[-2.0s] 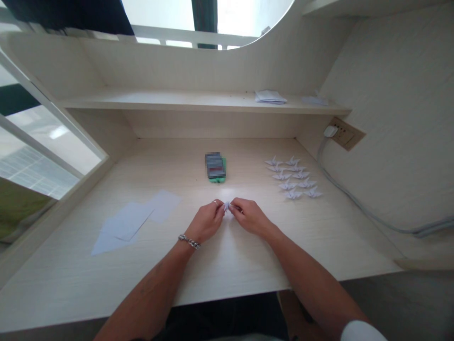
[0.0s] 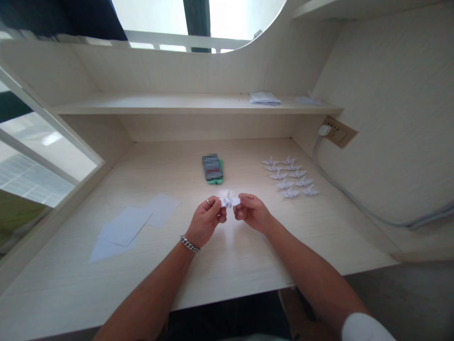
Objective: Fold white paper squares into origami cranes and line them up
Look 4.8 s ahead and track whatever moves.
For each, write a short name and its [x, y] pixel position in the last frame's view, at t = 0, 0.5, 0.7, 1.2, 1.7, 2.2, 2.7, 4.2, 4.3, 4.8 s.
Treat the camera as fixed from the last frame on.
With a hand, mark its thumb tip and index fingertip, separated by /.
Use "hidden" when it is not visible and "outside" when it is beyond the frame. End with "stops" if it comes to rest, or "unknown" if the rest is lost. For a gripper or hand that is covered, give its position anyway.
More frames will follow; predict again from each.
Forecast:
white origami crane: [229, 200] [228, 198] [229, 197] [229, 196] [247, 186] [250, 168] [251, 162] stops
white paper square: [129, 226] [129, 226] [129, 226] [129, 226] [129, 226] [129, 226] [129, 226] [111, 224] [120, 222] [223, 240]
left hand: [223, 201]/[220, 208] [222, 199]/[221, 208] [227, 202]/[227, 212] [228, 205]/[222, 220] [234, 213]/[227, 221] [236, 218]/[232, 225] [235, 221]/[232, 228] [122, 221]/[113, 220] [116, 215]/[113, 221] [215, 224]/[211, 235]
right hand: [240, 197]/[241, 207] [228, 206]/[233, 203] [230, 201]/[232, 204] [233, 200]/[234, 204] [247, 188]/[247, 191] [253, 169]/[251, 171] [254, 163]/[253, 165] [234, 208]/[233, 207] [234, 207]/[233, 207] [231, 228]/[233, 230]

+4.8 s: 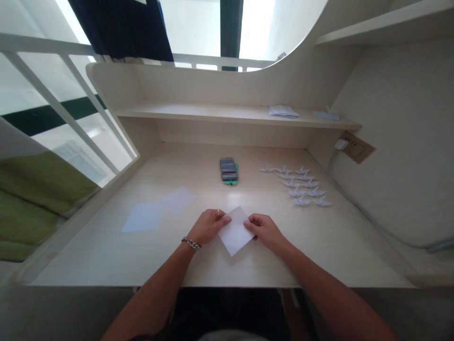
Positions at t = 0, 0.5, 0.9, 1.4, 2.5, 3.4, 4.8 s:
white paper square: [236, 230] [248, 222] [249, 233] [247, 229] [240, 231] stops
left hand: [229, 217]/[225, 227] [233, 233]/[241, 223] [237, 243]/[244, 239] [239, 237]/[241, 238] [229, 232]/[224, 229] [229, 232]/[223, 231] [229, 231]/[224, 234]
right hand: [243, 223]/[244, 226] [256, 222]/[257, 226] [259, 249]/[258, 235] [257, 236]/[254, 236] [250, 228]/[257, 231] stops

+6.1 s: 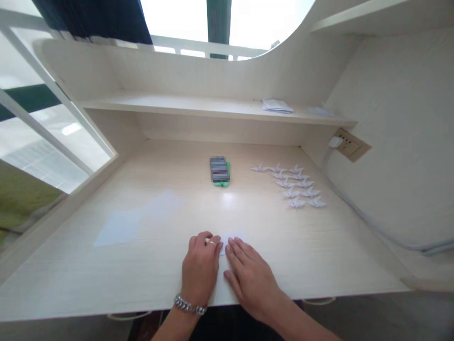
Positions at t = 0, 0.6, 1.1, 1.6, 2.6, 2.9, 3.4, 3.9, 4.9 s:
white paper square: [227, 243] [231, 243] [228, 247] [236, 244] [234, 235] [227, 219] [219, 219] [220, 222] [220, 223]
left hand: [218, 246]/[221, 243] [235, 273]/[238, 254] [216, 281]/[217, 260] [227, 257]/[227, 263] [236, 222]/[235, 221] [232, 210]/[232, 208] [224, 208]/[225, 206] [225, 212]/[227, 214] [226, 214]/[226, 213]
right hand: [229, 273]/[225, 248] [247, 266]/[241, 248] [234, 279]/[234, 252] [243, 272]/[240, 251] [236, 222]/[240, 220] [232, 208]/[238, 209] [233, 207]/[227, 206] [233, 209]/[227, 208] [227, 214]/[225, 214]

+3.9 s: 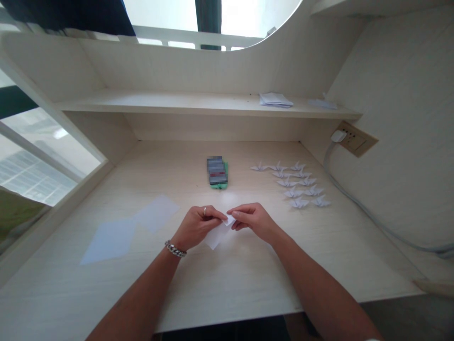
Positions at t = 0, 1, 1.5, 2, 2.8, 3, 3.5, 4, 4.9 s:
white paper square: [220, 231] [219, 231] [218, 229] [220, 224] [222, 226] [221, 227] [220, 233] [222, 229] [223, 218]
left hand: [224, 219]/[227, 221] [226, 221]/[226, 219] [222, 218]/[224, 212] [222, 216]/[221, 214] [223, 218]/[223, 219] [224, 219]/[223, 221] [225, 221]/[224, 226] [225, 219]/[224, 225] [218, 210]/[216, 216]
right hand: [232, 216]/[227, 214] [226, 222]/[224, 220] [226, 222]/[224, 221] [227, 220]/[224, 217] [230, 218]/[227, 219] [228, 217]/[227, 225] [226, 224]/[226, 228] [227, 222]/[228, 226] [237, 211]/[236, 214]

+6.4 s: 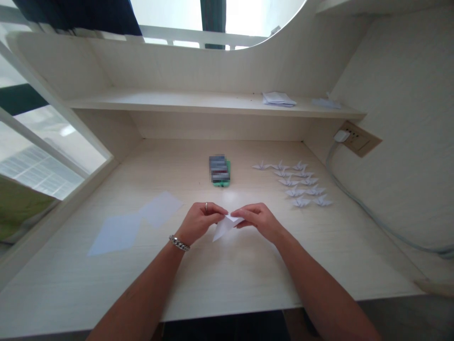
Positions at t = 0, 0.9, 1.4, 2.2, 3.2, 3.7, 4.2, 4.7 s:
white paper square: [226, 225] [225, 224] [224, 218] [225, 217] [226, 224] [226, 213] [247, 209] [239, 212]
left hand: [225, 217]/[228, 215] [228, 213]/[225, 207] [228, 211]/[223, 205] [227, 210]/[225, 208] [229, 214]/[226, 219] [223, 205]/[220, 210] [225, 216]/[225, 222] [228, 221]/[229, 224]
right hand: [236, 215]/[230, 216] [227, 218]/[229, 215] [226, 215]/[228, 212] [229, 215]/[227, 213] [230, 219]/[230, 224] [237, 209]/[237, 213] [247, 202]/[248, 206] [245, 203]/[246, 208]

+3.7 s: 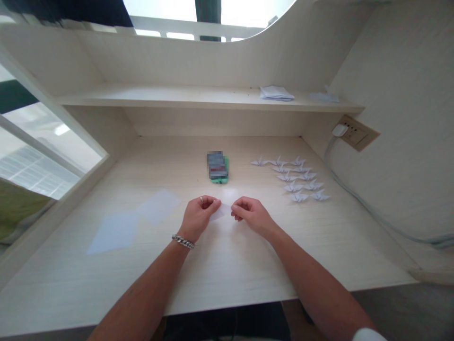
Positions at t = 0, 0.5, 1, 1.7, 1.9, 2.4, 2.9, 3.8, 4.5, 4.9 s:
white paper square: [224, 209] [245, 205] [238, 208] [225, 202] [225, 204] [224, 202] [220, 202] [230, 208] [224, 199] [228, 197]
left hand: [222, 202]/[219, 206] [224, 213]/[223, 218] [226, 217]/[227, 220] [227, 204]/[219, 202] [226, 202]/[221, 203] [223, 202]/[220, 201] [226, 205]/[223, 191] [228, 202]/[226, 198] [217, 193]/[215, 195] [227, 203]/[222, 190]
right hand: [235, 205]/[235, 209] [245, 198]/[246, 202] [243, 199]/[244, 204] [231, 207]/[226, 208] [227, 210]/[223, 208] [228, 207]/[227, 204] [230, 208]/[223, 207] [234, 204]/[226, 197] [229, 201]/[228, 193] [231, 202]/[231, 191]

